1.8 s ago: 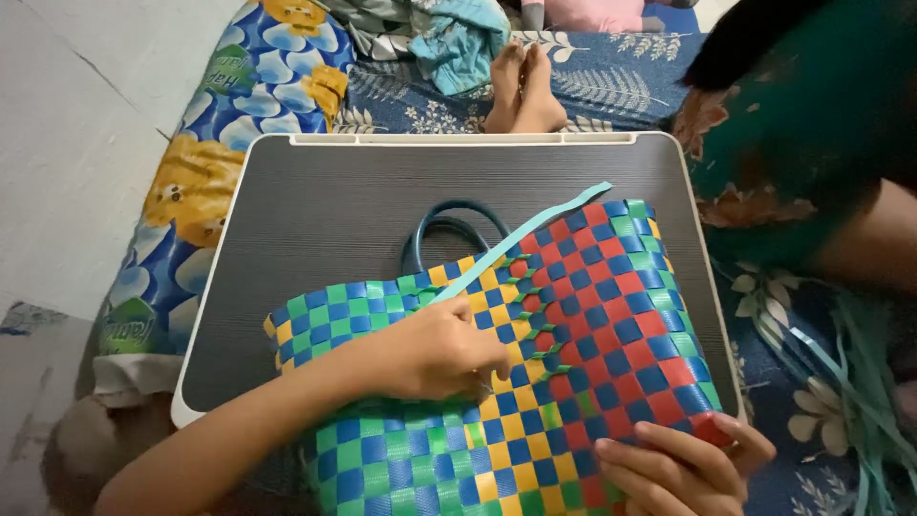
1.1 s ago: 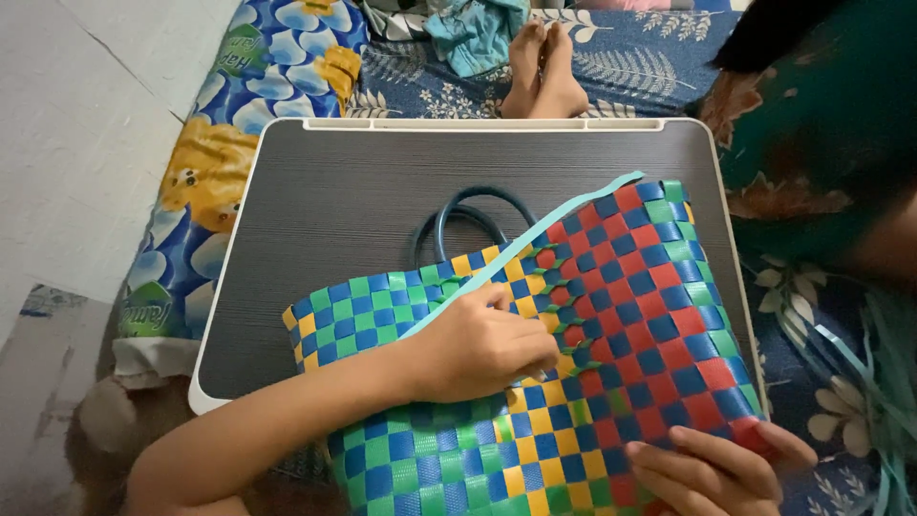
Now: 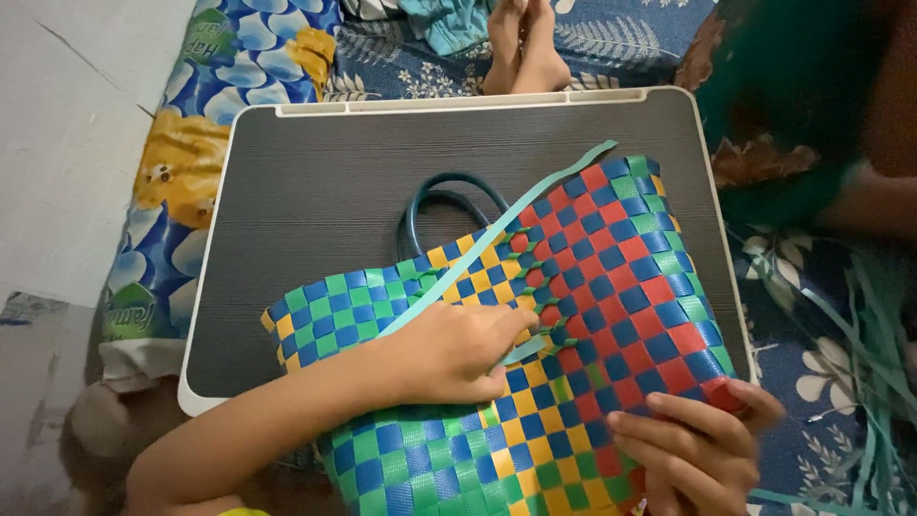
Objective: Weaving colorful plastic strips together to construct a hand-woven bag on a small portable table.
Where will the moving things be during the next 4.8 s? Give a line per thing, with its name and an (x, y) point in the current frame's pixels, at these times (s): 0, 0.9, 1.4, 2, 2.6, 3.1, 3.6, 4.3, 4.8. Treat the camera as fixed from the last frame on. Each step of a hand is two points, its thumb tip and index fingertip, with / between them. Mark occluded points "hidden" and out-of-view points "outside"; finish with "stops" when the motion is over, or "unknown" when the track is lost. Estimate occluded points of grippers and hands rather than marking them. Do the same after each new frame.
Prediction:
left hand: (497, 366)/(533, 324) (493, 362)/(515, 343) (491, 366)/(509, 351) (493, 367)/(468, 366) (487, 365)/(462, 372) (485, 345)/(459, 381) (496, 383)/(465, 388) (508, 379)/(495, 378) (500, 361)/(476, 376)
right hand: (658, 446)/(627, 435) (684, 438)/(624, 429) (683, 437)/(625, 428) (676, 448)/(618, 431) (686, 439)/(619, 430) (681, 455)/(622, 432) (699, 460)/(618, 437) (690, 448)/(621, 435) (685, 451)/(619, 438)

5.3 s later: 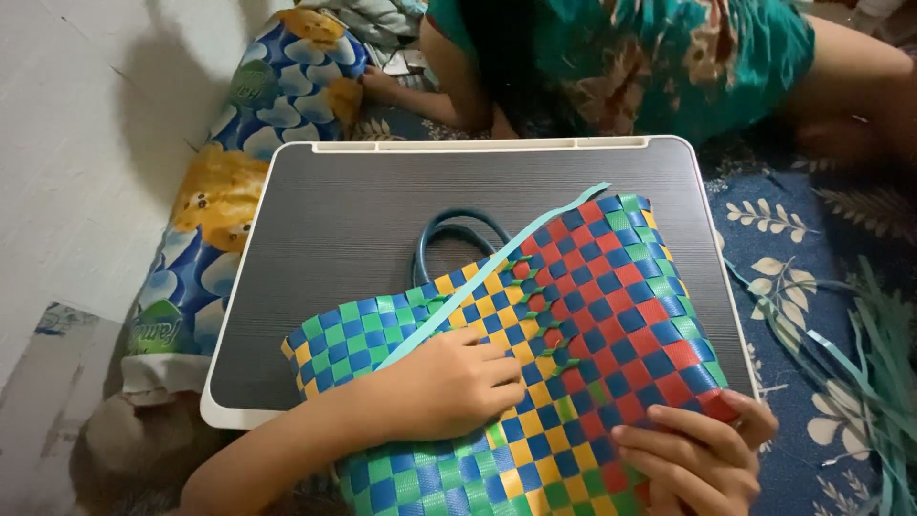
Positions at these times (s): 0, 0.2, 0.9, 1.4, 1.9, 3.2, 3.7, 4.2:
left hand: (518, 398)/(502, 396) (512, 389)/(526, 396) (514, 394)/(503, 390) (515, 397)/(499, 392) (499, 401)/(519, 388) (502, 393)/(511, 386) (504, 397)/(493, 384) (500, 395)/(498, 388)
right hand: (683, 460)/(623, 451) (679, 462)/(620, 451) (682, 464)/(616, 450) (686, 480)/(621, 457) (687, 477)/(624, 453) (685, 481)/(624, 459) (685, 489)/(625, 458) (683, 479)/(622, 449)

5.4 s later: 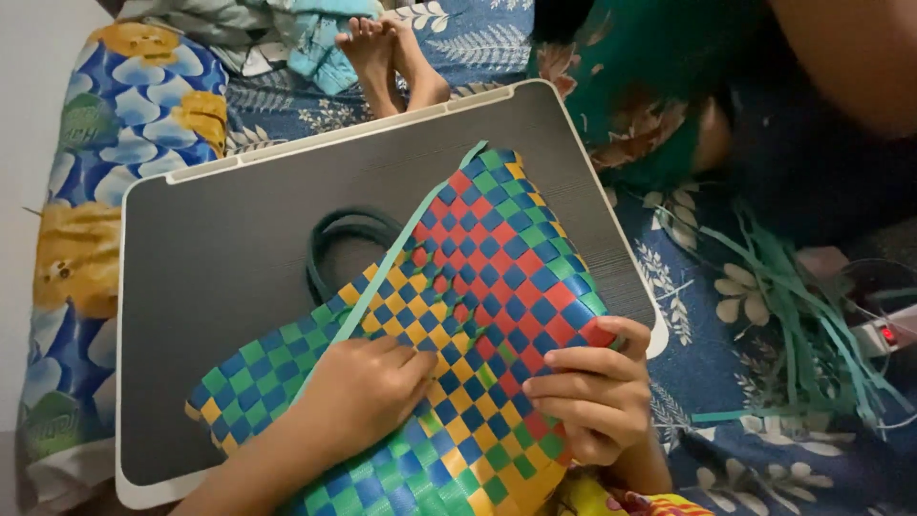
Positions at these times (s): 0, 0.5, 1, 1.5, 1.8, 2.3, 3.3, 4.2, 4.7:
multicolored woven plastic bag: (427, 351) (425, 352) (425, 353) (425, 344) (424, 345) (425, 343) (413, 249) (460, 230) (460, 232)
light turquoise plastic strip: hidden hidden hidden hidden (419, 369) (448, 345) (375, 303) (445, 339) (450, 361)
left hand: (433, 377)/(420, 374) (415, 369)/(406, 365) (431, 367)/(403, 399) (431, 364)/(423, 364) (422, 381)/(404, 389) (428, 374)/(404, 381) (394, 433)/(373, 322) (468, 385)/(464, 376) (464, 406)/(461, 397)
right hand: (580, 411)/(529, 407) (585, 414)/(526, 405) (573, 418)/(528, 407) (573, 410)/(528, 402) (571, 413)/(525, 404) (579, 420)/(529, 399) (523, 290)/(518, 284) (572, 343)/(564, 310) (480, 358)/(468, 334)

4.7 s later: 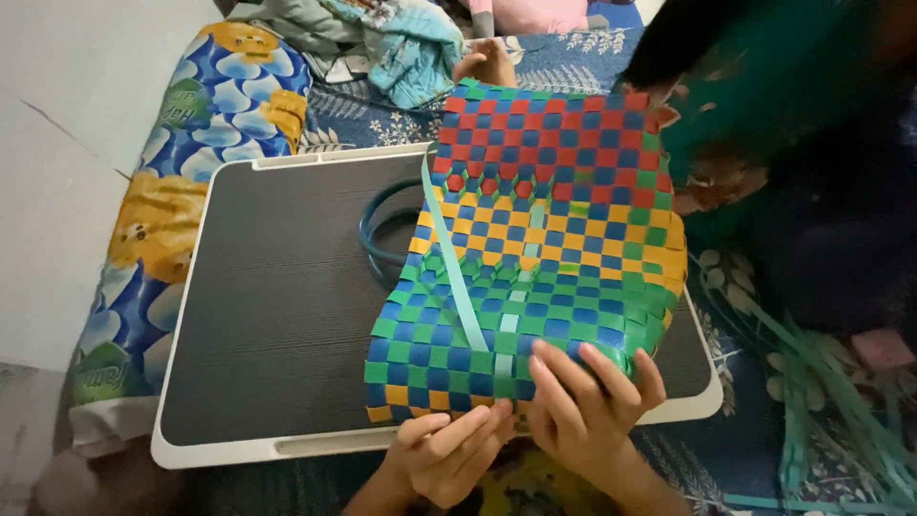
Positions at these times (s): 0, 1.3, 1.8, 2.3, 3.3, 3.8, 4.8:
multicolored woven plastic bag: (527, 258) (525, 231) (528, 229) (529, 223) (532, 243) (526, 244) (523, 251)
light turquoise plastic strip: (447, 255) (447, 255) (447, 255) (447, 255) (483, 238) (482, 240) (456, 217)
light turquoise plastic strip: (503, 384) (550, 421) (555, 428) (537, 456) (535, 447) (535, 446) (544, 441)
left hand: (511, 432)/(508, 422) (538, 503)/(551, 505) (527, 515)/(575, 482) (443, 485)/(508, 387) (491, 343)/(475, 295) (491, 343)/(478, 290) (496, 313)/(452, 296)
right hand: (538, 386)/(528, 360) (597, 303)/(597, 298) (569, 399)/(559, 386) (546, 390)/(556, 410) (561, 391)/(555, 395) (557, 390)/(562, 405) (568, 393)/(587, 424)

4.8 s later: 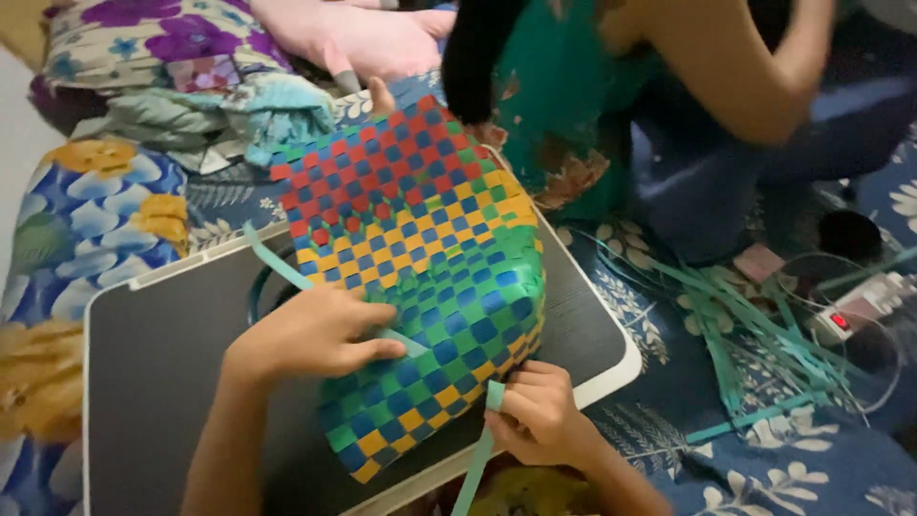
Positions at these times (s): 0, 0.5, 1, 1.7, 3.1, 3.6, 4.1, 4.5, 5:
multicolored woven plastic bag: (418, 284) (394, 276) (399, 270) (399, 270) (417, 274) (415, 275) (414, 275) (413, 280) (418, 284)
light turquoise plastic strip: (304, 282) (320, 270) (338, 305) (189, 316) (314, 284) (343, 284) (339, 284) (343, 291) (345, 293)
light turquoise plastic strip: (480, 459) (463, 462) (479, 474) hidden (501, 381) (504, 374) (514, 374) (544, 411) (533, 396)
left hand: (403, 352)/(357, 350) (406, 369)/(361, 405) (448, 430)/(401, 447) (274, 291)/(280, 303) (437, 297)/(460, 276) (443, 314)/(473, 280) (445, 310)/(465, 280) (448, 314)/(459, 290) (445, 312)/(458, 292)
right hand: (488, 404)/(516, 426) (480, 401)/(498, 423) (518, 412)/(504, 408) (676, 339)/(642, 324) (510, 377)/(521, 430) (508, 364)/(517, 414) (521, 380)/(552, 418) (543, 418)/(573, 424) (551, 430)/(569, 437)

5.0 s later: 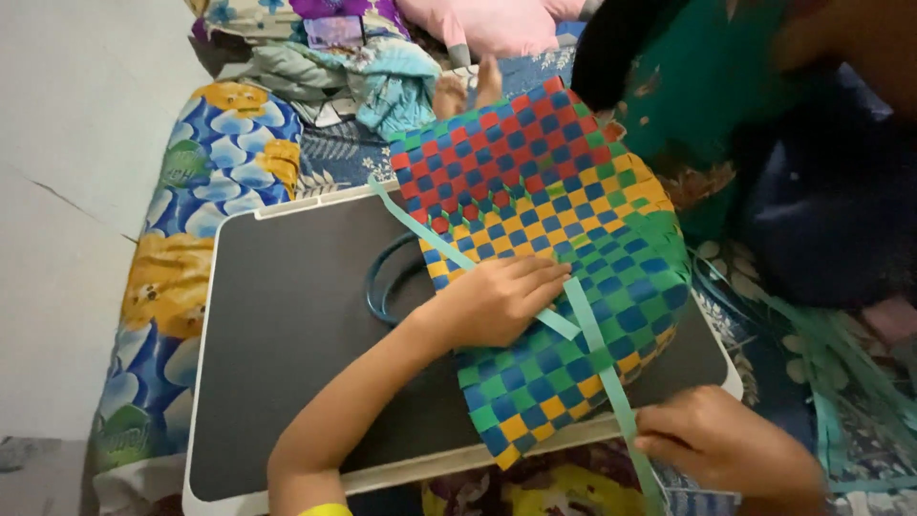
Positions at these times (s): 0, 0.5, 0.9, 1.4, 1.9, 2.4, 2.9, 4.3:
light turquoise plastic strip: (619, 404) (624, 407) (632, 401) (614, 397) (615, 377) (604, 348) (603, 346) (565, 296)
left hand: (550, 300)/(568, 282) (554, 302)/(565, 285) (555, 305)/(563, 285) (559, 304)/(571, 281) (560, 300)/(560, 292) (560, 304)/(563, 292) (565, 306)/(571, 289) (563, 312)/(573, 285)
right hand: (633, 444)/(651, 456) (628, 415)/(666, 445) (641, 422)/(680, 455) (604, 410)/(655, 432) (619, 390)/(622, 419) (621, 375)/(649, 413) (644, 419)/(672, 448) (633, 408)/(634, 435)

